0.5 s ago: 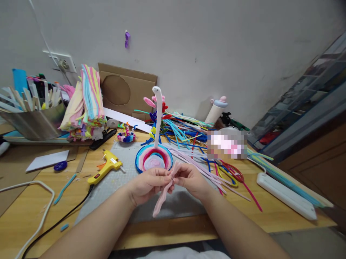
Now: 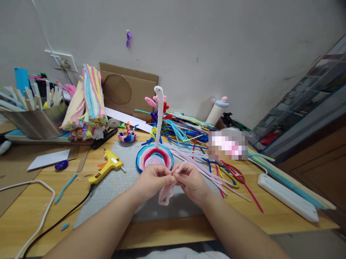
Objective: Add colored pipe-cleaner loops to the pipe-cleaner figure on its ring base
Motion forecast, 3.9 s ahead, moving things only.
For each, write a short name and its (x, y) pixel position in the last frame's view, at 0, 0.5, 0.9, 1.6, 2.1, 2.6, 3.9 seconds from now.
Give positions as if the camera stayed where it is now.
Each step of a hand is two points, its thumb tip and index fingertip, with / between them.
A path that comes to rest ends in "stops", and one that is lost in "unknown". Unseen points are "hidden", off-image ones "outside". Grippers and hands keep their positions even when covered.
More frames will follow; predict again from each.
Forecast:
folded light pink pipe-cleaner loops: (168, 190) (166, 187) (165, 182) (167, 183) (163, 162) (161, 163) (161, 164)
left hand: (179, 178)/(172, 183) (177, 176)/(173, 181) (173, 170)/(170, 176) (165, 158)/(165, 167) (157, 152)/(156, 155) (165, 160)/(164, 159) (160, 155)/(161, 157)
right hand: (175, 175)/(174, 174) (174, 173)/(174, 172) (177, 163)/(172, 161) (178, 169)/(180, 176) (176, 164)/(174, 169) (167, 168)/(167, 172) (166, 170)/(165, 171)

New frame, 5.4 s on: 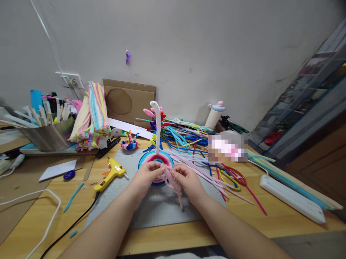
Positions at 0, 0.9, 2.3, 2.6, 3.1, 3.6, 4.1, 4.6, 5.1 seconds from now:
folded light pink pipe-cleaner loops: (172, 181) (173, 189) (171, 199) (172, 201) (166, 189) (165, 184) (164, 189) (170, 174) (169, 171)
left hand: (167, 168)/(167, 168) (169, 172)/(169, 171) (172, 177)/(168, 179) (172, 178)/(169, 180) (165, 165)/(162, 167) (169, 170)/(169, 175) (173, 175)/(171, 182) (168, 173)/(167, 179) (169, 176)/(165, 178)
right hand: (171, 171)/(172, 175) (169, 177)/(164, 174) (170, 182)/(167, 189) (169, 182)/(166, 189) (166, 178)/(166, 181) (165, 181)/(165, 182) (174, 167)/(174, 171) (177, 165)/(178, 167) (175, 166)/(174, 168)

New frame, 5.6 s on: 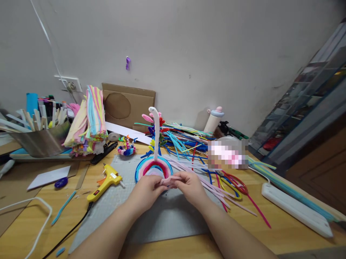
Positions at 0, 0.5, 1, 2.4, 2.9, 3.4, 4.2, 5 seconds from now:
folded light pink pipe-cleaner loops: (169, 181) (167, 178) (167, 178) (168, 194) (166, 200) (165, 208) (172, 200) (170, 217)
yellow and red handled scissors: (228, 182) (228, 182) (228, 182) (225, 178) (233, 165) (224, 179) (195, 221) (208, 221)
left hand: (166, 186)/(163, 192) (167, 180)/(167, 185) (168, 179)/(165, 186) (172, 178)/(172, 182) (173, 181)/(174, 181) (176, 184)/(172, 191) (178, 197)/(176, 201) (192, 199)/(185, 203)
right hand: (170, 180)/(168, 179) (173, 176)/(168, 175) (175, 173)/(171, 173) (231, 183)/(229, 179) (231, 168)/(231, 165) unknown

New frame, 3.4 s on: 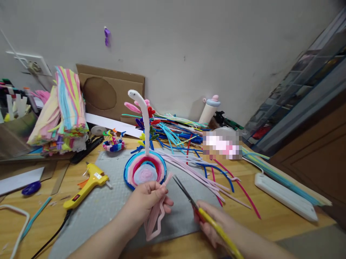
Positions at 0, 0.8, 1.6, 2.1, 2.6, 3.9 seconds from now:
folded light pink pipe-cleaner loops: (156, 214) (165, 203) (162, 225) (177, 204) (177, 197) (151, 164)
yellow and red handled scissors: (220, 174) (190, 226) (206, 225) (212, 220) (213, 181) (217, 184)
left hand: (169, 186)/(165, 193) (172, 200)/(169, 204) (187, 202)/(180, 206) (201, 191)/(193, 193) (168, 181)/(163, 183) (150, 173)/(151, 180)

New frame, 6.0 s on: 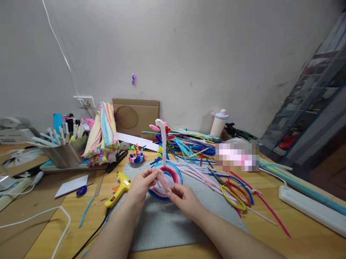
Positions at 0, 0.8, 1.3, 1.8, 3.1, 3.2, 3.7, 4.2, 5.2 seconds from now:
folded light pink pipe-cleaner loops: (163, 182) (174, 197) (176, 197) (172, 187) (165, 177) (162, 177) (167, 179) (167, 175) (165, 171)
left hand: (159, 171)/(160, 173) (171, 182)/(169, 186) (172, 179)/(171, 182) (174, 184)/(171, 185) (155, 169)/(154, 170) (152, 167)/(151, 168) (160, 171)/(159, 172) (164, 173)/(163, 167) (171, 180)/(171, 180)
right hand: (167, 192)/(167, 195) (171, 187)/(172, 194) (171, 185)/(172, 188) (171, 187)/(170, 194) (172, 182)/(172, 180) (171, 183)/(171, 184) (174, 179)/(175, 184) (174, 180)/(174, 180) (171, 186)/(171, 190)

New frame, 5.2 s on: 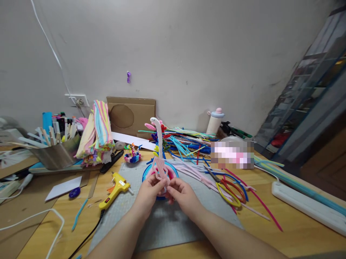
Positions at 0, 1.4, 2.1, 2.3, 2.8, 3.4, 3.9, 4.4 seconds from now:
folded light pink pipe-cleaner loops: (161, 171) (161, 182) (165, 176) (165, 177) (168, 186) (169, 187) stops
left hand: (167, 179)/(167, 180) (166, 178)/(167, 179) (160, 174)/(159, 175) (161, 174)/(159, 173) (170, 181)/(167, 184) stops
right hand: (167, 186)/(168, 190) (169, 181)/(171, 184) (172, 178)/(174, 183) (171, 179)/(172, 182) (168, 182)/(170, 188) (168, 185)/(172, 186) (168, 185)/(171, 190) (167, 188)/(171, 191)

